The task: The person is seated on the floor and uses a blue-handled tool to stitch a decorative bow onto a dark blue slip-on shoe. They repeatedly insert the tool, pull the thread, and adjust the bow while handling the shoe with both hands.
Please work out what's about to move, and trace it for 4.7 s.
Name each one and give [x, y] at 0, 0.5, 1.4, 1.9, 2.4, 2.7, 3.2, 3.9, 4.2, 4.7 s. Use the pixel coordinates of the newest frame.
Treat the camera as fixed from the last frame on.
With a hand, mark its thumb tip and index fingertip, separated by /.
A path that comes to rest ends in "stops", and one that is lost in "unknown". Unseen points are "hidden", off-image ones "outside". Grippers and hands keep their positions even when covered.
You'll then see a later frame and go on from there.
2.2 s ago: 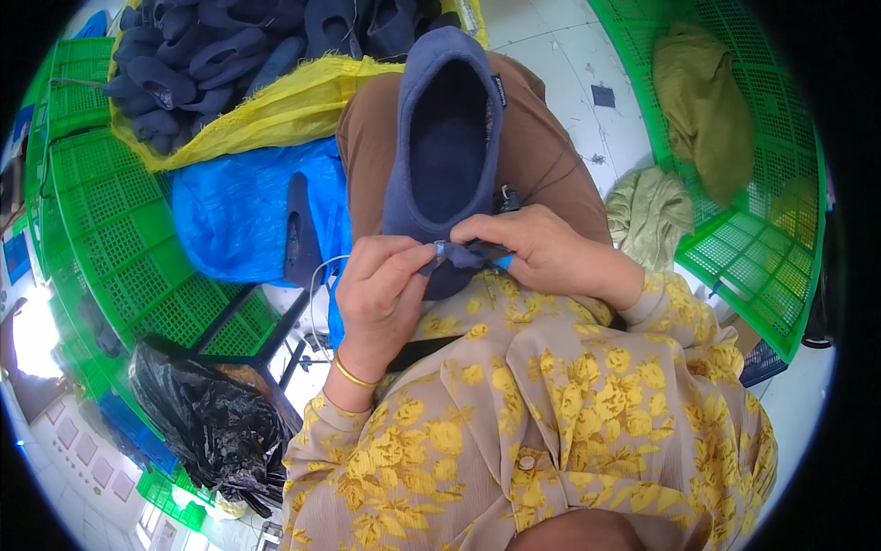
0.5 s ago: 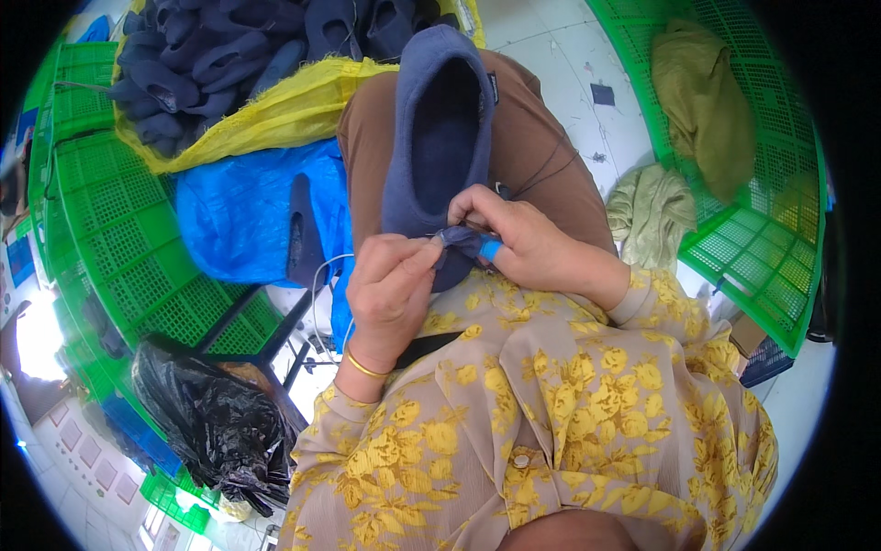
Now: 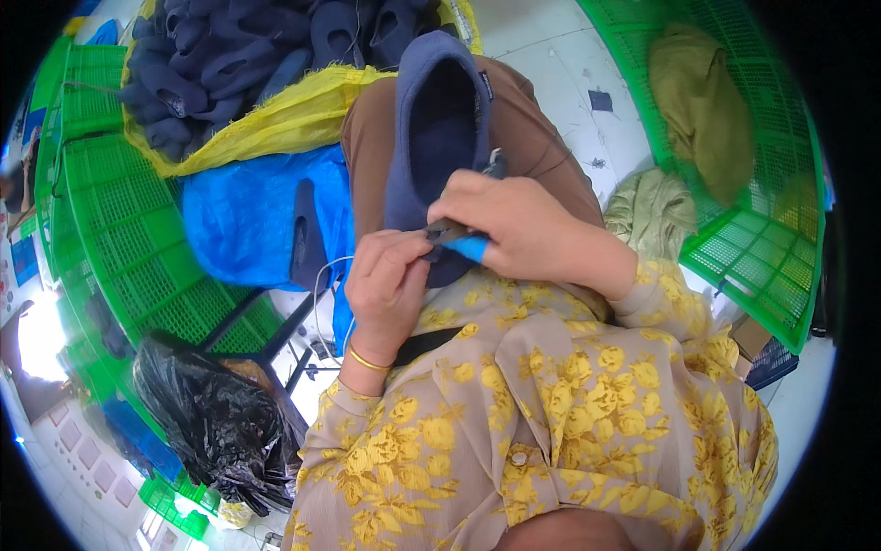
black thread snips: [452, 231] [464, 229] [486, 225] [466, 220] [464, 227] [455, 235] [477, 167] [486, 240] [469, 242] [471, 244]
sewing needle with dark thread: [425, 233] [437, 230] [458, 226] [444, 225] [437, 235] [413, 238] [432, 238] [458, 237] hidden hidden
right hand: [460, 236]/[451, 219] [477, 212]/[474, 204] [488, 237]/[476, 232] [480, 226]/[459, 219] [477, 224]/[447, 218] [462, 229]/[428, 217] [460, 181]/[452, 174] [502, 246]/[477, 234] [483, 246]/[479, 240] [483, 248]/[480, 239]

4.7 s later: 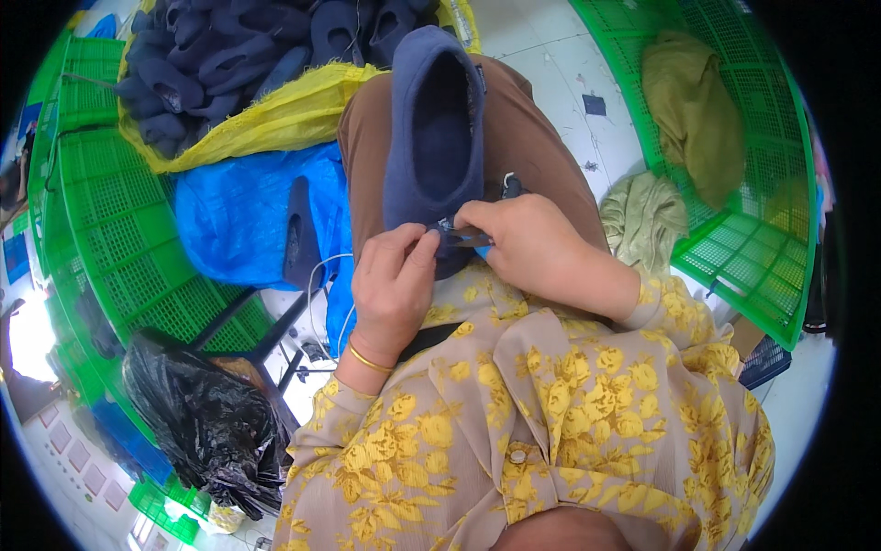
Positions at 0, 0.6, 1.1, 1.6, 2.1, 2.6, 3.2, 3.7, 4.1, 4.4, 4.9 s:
dark blue slip-on shoe with bow: [435, 152] [432, 153] [429, 148] [432, 142] [437, 139] [435, 131] [444, 144] [457, 174] [435, 190] [433, 196] [444, 181]
black thread snips: [471, 238] [463, 244] [466, 235] hidden hidden hidden [514, 158] [587, 137] [563, 157] [563, 158] [571, 177]
sewing needle with dark thread: hidden hidden [430, 224] [427, 224] [433, 218] [441, 197] [455, 161] hidden hidden hidden hidden
left hand: [424, 254]/[432, 237] [422, 256]/[433, 241] [429, 254]/[441, 238] [437, 250]/[448, 233] [443, 245]/[457, 226] [443, 251]/[456, 233] [411, 203]/[430, 185] [460, 203]/[456, 196] [410, 99]/[405, 91] [401, 93]/[396, 87] [455, 121]/[452, 103]
right hand: [482, 243]/[480, 233] [476, 246]/[461, 229] [471, 239]/[461, 216] [466, 223]/[448, 210] [449, 217]/[443, 213] [456, 210]/[430, 198] [484, 178]/[472, 169] [553, 150]/[545, 145] [532, 167]/[526, 160] [534, 165]/[528, 161] [543, 183]/[534, 170]

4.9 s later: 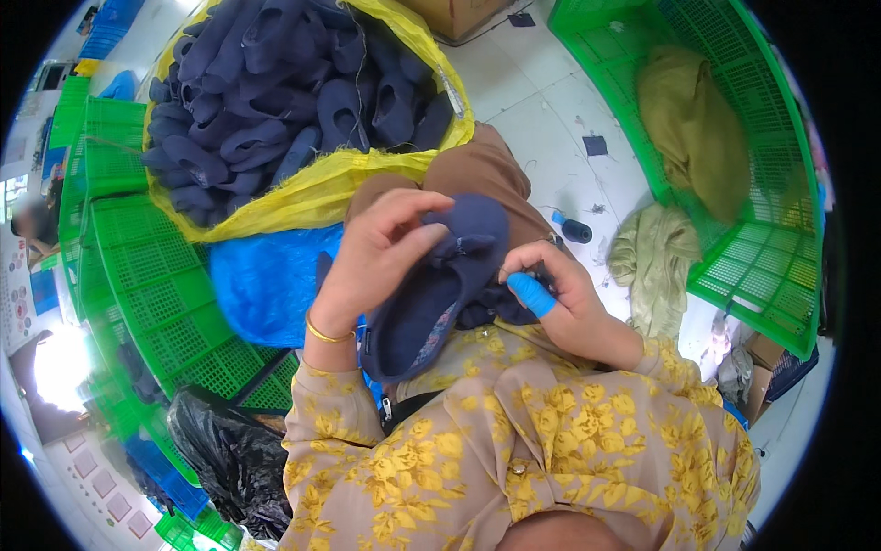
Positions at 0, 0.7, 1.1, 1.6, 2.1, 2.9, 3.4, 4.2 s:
dark blue slip-on shoe with bow: [432, 287] [439, 295] [452, 285] [429, 289] [435, 287] [426, 288] [428, 291] [433, 297]
black thread snips: [542, 274] [516, 250] [516, 238] [509, 249] hidden hidden hidden [505, 260]
left hand: [439, 231]/[436, 212] [457, 250]/[454, 233] [445, 293]/[444, 286] [327, 394]/[318, 388] [408, 387]/[413, 378] [359, 350]/[352, 346] [339, 230]/[330, 233] [344, 263]/[323, 273]
right hand: [517, 282]/[508, 273] [484, 257]/[482, 243] [484, 244]/[484, 234] [484, 259]/[481, 244] [485, 254]/[487, 242] [471, 245]/[472, 240] [472, 257]/[474, 248] [479, 272]/[479, 258]

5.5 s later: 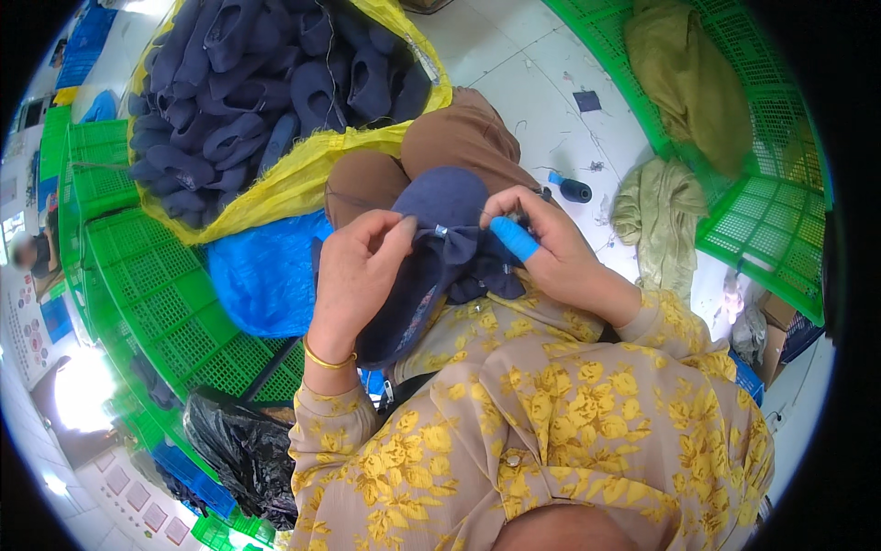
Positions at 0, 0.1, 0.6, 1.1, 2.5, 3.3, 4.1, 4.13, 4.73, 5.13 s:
dark blue slip-on shoe with bow: [421, 269] [422, 268] [421, 257] [431, 258] [443, 274] [426, 268] [418, 248] stops
black thread snips: [520, 216] [530, 218] hidden hidden [522, 295] [524, 240] [524, 244] [524, 244] [537, 241] [535, 240]
sewing needle with dark thread: [479, 215] [487, 215] hidden hidden hidden hidden [479, 267] [479, 267] [490, 262] [490, 262]
left hand: [413, 223]/[407, 236] [415, 222]/[408, 230] [396, 217]/[394, 215] [403, 220]/[404, 217] [420, 248]/[420, 248] [384, 232]/[370, 218] [469, 268]/[474, 261] [468, 268]/[473, 261] [482, 262]/[487, 255] [482, 261]/[488, 257]
right hand: [495, 230]/[487, 220] [504, 234]/[495, 226] [692, 226]/[685, 219] [768, 235]/[767, 230] [506, 285]/[475, 278] [509, 252]/[505, 240] [489, 270]/[488, 266] [489, 270]/[488, 266] [501, 265]/[498, 264] [500, 267]/[500, 265]

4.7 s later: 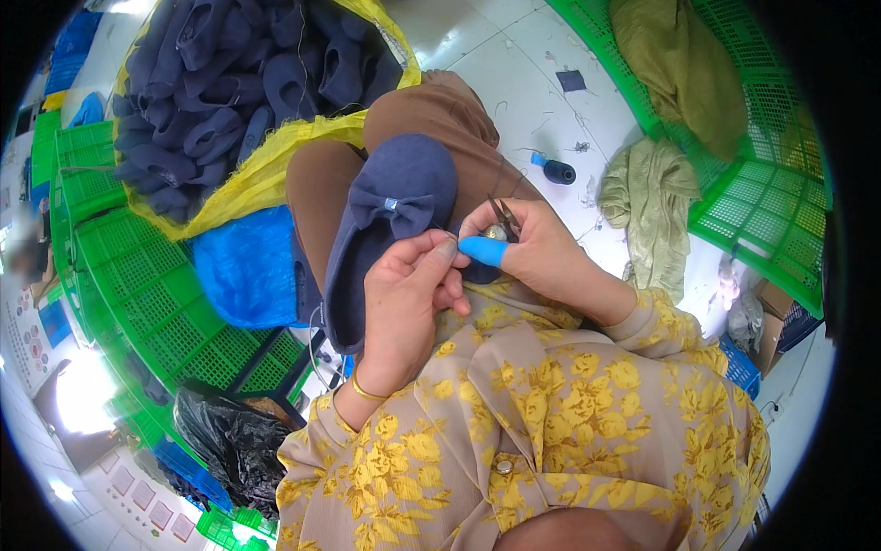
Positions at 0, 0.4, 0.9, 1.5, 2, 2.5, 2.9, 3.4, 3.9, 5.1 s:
black thread snips: [505, 219] [504, 218] [508, 201] [499, 170] [458, 156] [463, 142] [463, 175] [463, 220] [461, 265] [603, 154]
sewing needle with dark thread: [456, 242] [456, 243] [456, 231] [463, 212] hidden hidden hidden hidden hidden [567, 164]
left hand: [447, 243]/[453, 236] [447, 242]/[454, 237] [446, 244]/[454, 245] [409, 246]/[413, 239] [431, 254]/[446, 245] [453, 277]/[471, 255] [417, 267]/[415, 250] [383, 200]/[377, 191] [371, 177]/[376, 182] [409, 208]/[395, 194]
right hand: [467, 246]/[465, 244] [467, 248]/[467, 245] [470, 228]/[469, 224] [475, 199]/[489, 211] [419, 180]/[441, 196] [434, 156]/[433, 157] [748, 169]/[745, 157] [734, 179]/[732, 167] [426, 246]/[439, 259] [587, 176]/[575, 165]

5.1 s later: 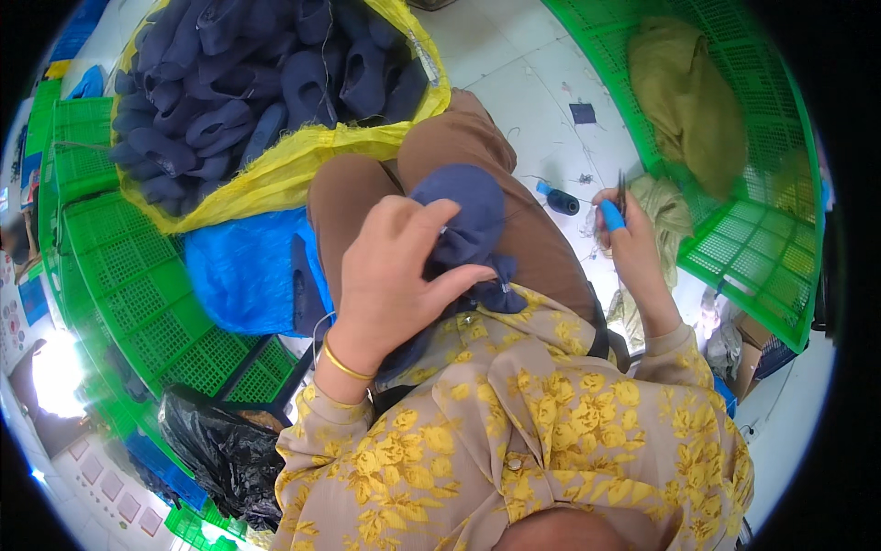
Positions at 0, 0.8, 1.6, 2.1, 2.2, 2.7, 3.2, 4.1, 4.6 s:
dark blue slip-on shoe with bow: [438, 255] [437, 263] [439, 265] [439, 262] [439, 262] [441, 258] [442, 272] [445, 243] [454, 232]
black thread snips: [621, 196] [488, 237] [484, 235] [484, 237] [479, 239] [478, 212] [453, 204] hidden hidden
sewing needle with dark thread: [586, 201] [456, 230] [458, 226] [458, 223] [458, 222] [457, 212] [437, 203] hidden hidden
left hand: [454, 233]/[443, 218] [429, 208]/[435, 209] [437, 208]/[441, 211] [429, 207]/[442, 212] [430, 207]/[443, 211] [434, 207]/[447, 209] [443, 213]/[451, 212] [438, 187]/[434, 193] [450, 178]/[440, 174]
right hand: [603, 214]/[593, 203] [499, 252]/[473, 235] [493, 247]/[467, 224] [494, 248]/[474, 223] [489, 247]/[472, 223] [479, 239]/[475, 209] [464, 224]/[459, 200] unknown

